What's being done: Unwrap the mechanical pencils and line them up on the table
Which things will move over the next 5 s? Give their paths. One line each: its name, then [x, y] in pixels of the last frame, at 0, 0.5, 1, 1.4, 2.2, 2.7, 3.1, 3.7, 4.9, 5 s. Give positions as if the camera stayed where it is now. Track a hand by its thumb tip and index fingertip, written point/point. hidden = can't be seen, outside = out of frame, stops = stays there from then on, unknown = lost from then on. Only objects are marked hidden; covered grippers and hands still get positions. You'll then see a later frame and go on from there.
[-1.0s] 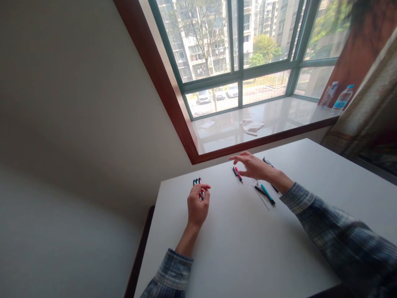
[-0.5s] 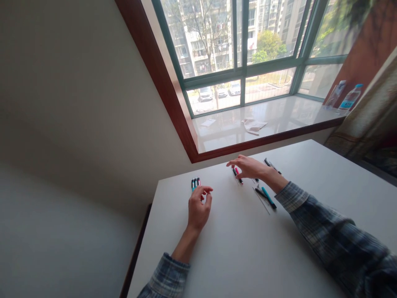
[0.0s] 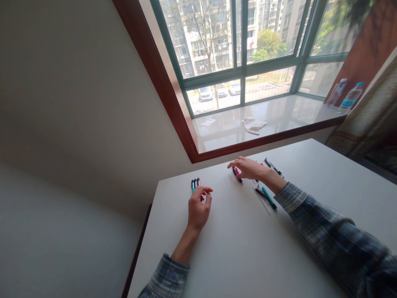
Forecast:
black pencil grip section: [235, 172] [235, 173] [213, 187] [213, 190] [214, 191] [214, 191] [215, 192] [216, 191] hidden hidden
left hand: [208, 194]/[213, 193] [208, 194]/[213, 193] [211, 185]/[212, 182] [215, 189]/[216, 185] [219, 196]/[217, 193] stops
right hand: [238, 176]/[228, 169] [238, 176]/[229, 169] [216, 193]/[209, 185] [227, 168]/[226, 166] [232, 166]/[232, 168] [218, 185]/[215, 187] [218, 187]/[215, 189] [215, 186]/[222, 188] [218, 190]/[220, 190] [218, 190]/[219, 190]

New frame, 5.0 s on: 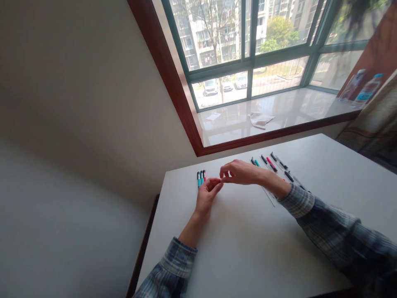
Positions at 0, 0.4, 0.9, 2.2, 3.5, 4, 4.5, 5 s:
black pencil grip section: hidden hidden hidden [219, 186] [227, 189] [229, 190] [227, 190] [239, 201]
red pencil barrel: [244, 171] [244, 171] [244, 171] [244, 171] [244, 171] [247, 172] [246, 172] [228, 187]
left hand: [224, 184]/[222, 181] [224, 184]/[222, 182] [224, 184]/[222, 182] [222, 186]/[220, 179] [231, 193]/[232, 185] [232, 194]/[233, 186] [230, 195]/[231, 186] [227, 183]/[223, 175]
right hand: [223, 181]/[224, 181] [223, 180]/[227, 182] [224, 180]/[226, 182] [247, 170]/[242, 161] [242, 164]/[242, 161] [245, 164]/[244, 165] [242, 165]/[242, 166] [222, 176]/[223, 179]

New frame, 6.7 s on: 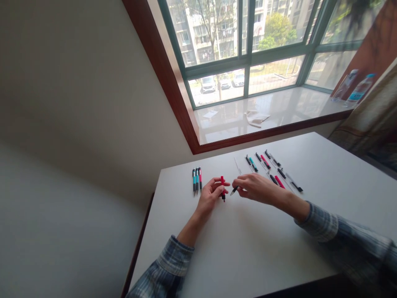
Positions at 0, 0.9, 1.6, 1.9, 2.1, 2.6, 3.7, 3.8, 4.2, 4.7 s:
black pencil grip section: [234, 190] [233, 178] [234, 180] stops
red pencil barrel: [223, 188] [229, 184] [229, 183] [224, 186] [222, 186] [220, 184] [222, 195] stops
right hand: [241, 188]/[237, 190] [235, 178]/[234, 176] [236, 178]/[230, 177] [246, 169]/[240, 165] [244, 170]/[238, 166] [243, 171]/[239, 167] [230, 187]/[227, 183] [228, 191]/[225, 187] [231, 184]/[228, 177] [242, 176]/[240, 179]

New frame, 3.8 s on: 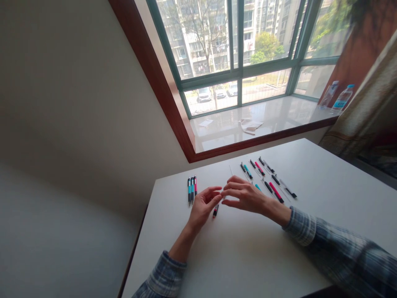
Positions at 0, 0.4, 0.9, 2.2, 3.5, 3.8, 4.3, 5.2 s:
thin pencil refill tube: [231, 171] [231, 171] [229, 179] [230, 187] [223, 178] [221, 182] [223, 189] [220, 193]
left hand: [223, 196]/[223, 188] [224, 198]/[222, 189] [221, 197]/[219, 191] [211, 190]/[207, 189] [211, 190]/[208, 188] [212, 191]/[207, 187] [208, 188]/[204, 187] [210, 189]/[206, 184]
right hand: [223, 204]/[220, 200] [226, 196]/[224, 188] [237, 186]/[236, 189] [243, 185]/[240, 186] [232, 185]/[234, 190] [232, 186]/[228, 183] [231, 193]/[231, 197] [229, 198]/[229, 201]

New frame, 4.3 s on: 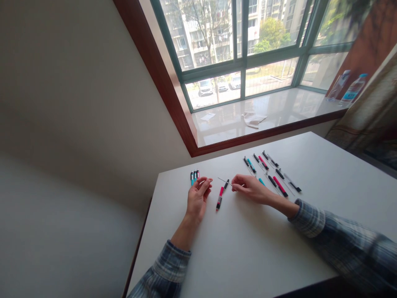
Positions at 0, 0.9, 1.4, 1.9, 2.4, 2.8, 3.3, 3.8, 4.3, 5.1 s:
red pencil barrel: [220, 199] [220, 199] [220, 199] [220, 199] [220, 199] [224, 193] [220, 192] [223, 188] [225, 190] [230, 190]
thin pencil refill tube: [226, 181] [223, 186] [223, 186] [223, 187] [225, 188] [227, 180] [229, 180] [232, 176] [239, 171] [232, 176]
left hand: [211, 181]/[207, 179] [213, 181]/[208, 177] [213, 181]/[208, 176] [218, 184]/[211, 175] [222, 186]/[215, 175] [229, 196]/[224, 195] [222, 193]/[221, 195] [225, 189]/[225, 186] [229, 191]/[229, 190] [233, 191]/[233, 190]
right hand: [233, 186]/[234, 189] [232, 190]/[232, 193] [232, 191]/[232, 194] [232, 192]/[232, 195] [230, 193]/[230, 195] [232, 187]/[232, 190] [233, 186]/[234, 189] [234, 181]/[235, 183] [236, 178]/[236, 180] [233, 185]/[230, 184]

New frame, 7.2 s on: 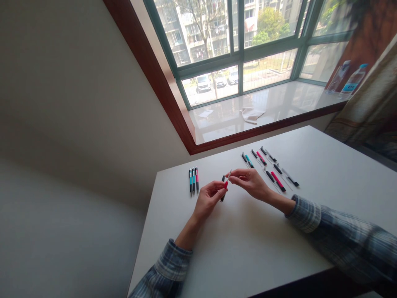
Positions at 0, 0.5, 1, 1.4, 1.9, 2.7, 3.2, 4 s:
black pencil grip section: [223, 179] [223, 179] [223, 179] [223, 179] [229, 185] [236, 166] [235, 166] [230, 175]
thin pencil refill tube: [229, 176] [229, 176] [223, 172] [212, 168] [211, 170] [227, 177] [228, 177] [227, 182]
left hand: [229, 189]/[229, 187] [229, 189]/[229, 187] [225, 186]/[224, 183] [219, 181]/[218, 179] [219, 183]/[217, 181] [227, 191]/[226, 190] stops
right hand: [229, 180]/[227, 181] [229, 181]/[229, 183] [228, 183]/[224, 180] [232, 181]/[219, 177] [230, 184]/[227, 185] [238, 165]/[235, 164] [239, 165]/[235, 161] [232, 177]/[230, 173]

